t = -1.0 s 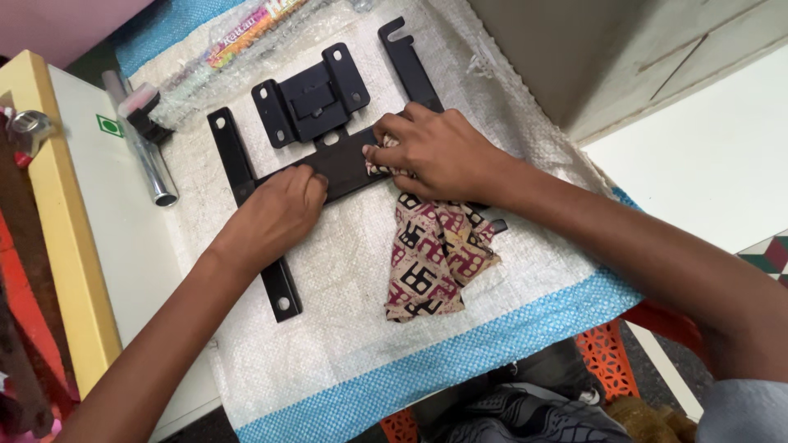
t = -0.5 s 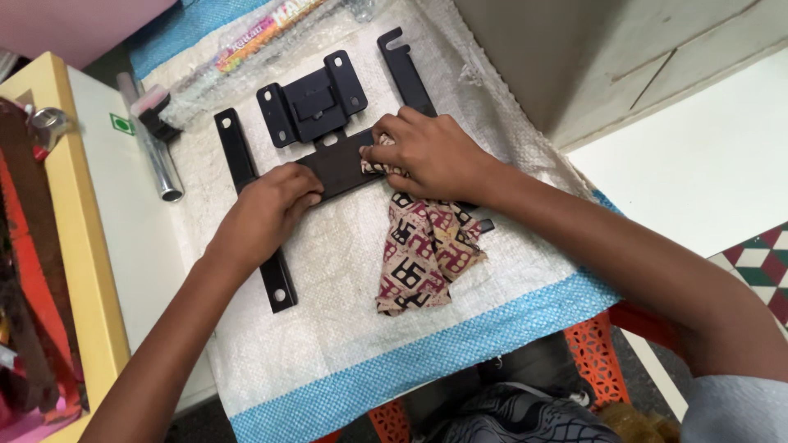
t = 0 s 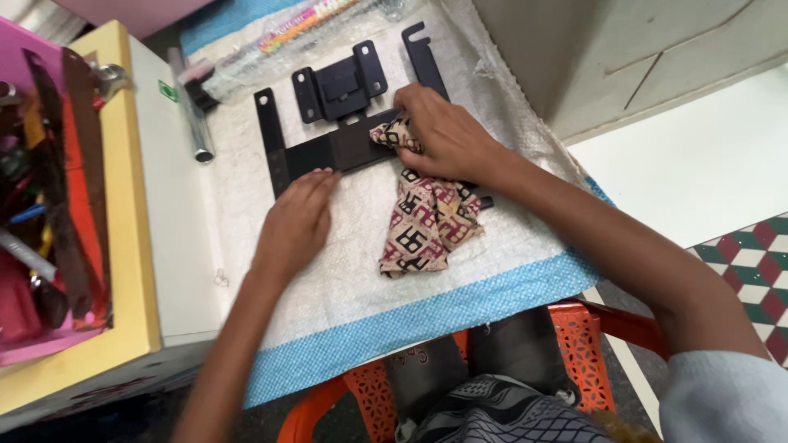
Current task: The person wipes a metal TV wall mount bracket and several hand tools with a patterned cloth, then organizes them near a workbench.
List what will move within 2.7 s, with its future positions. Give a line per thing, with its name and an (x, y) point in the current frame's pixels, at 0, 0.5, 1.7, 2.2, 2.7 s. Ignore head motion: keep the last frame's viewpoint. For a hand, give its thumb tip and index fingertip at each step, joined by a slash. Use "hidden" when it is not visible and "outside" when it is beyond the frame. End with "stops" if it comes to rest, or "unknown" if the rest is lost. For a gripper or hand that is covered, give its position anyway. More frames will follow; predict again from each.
black metal TV mount bracket: (350, 145) (344, 146) (381, 120) (361, 136) (367, 115)
patterned cloth: (425, 212) (428, 203) (350, 151) (392, 226) (369, 159)
left hand: (325, 207)/(334, 184) (311, 184)/(307, 159) (265, 163)/(263, 144) (269, 121)/(249, 115) (238, 110)/(256, 100)
right hand: (402, 150)/(393, 106) (366, 140)/(360, 124) (265, 146)/(240, 124) (329, 292)/(296, 269) (251, 160)/(254, 144)

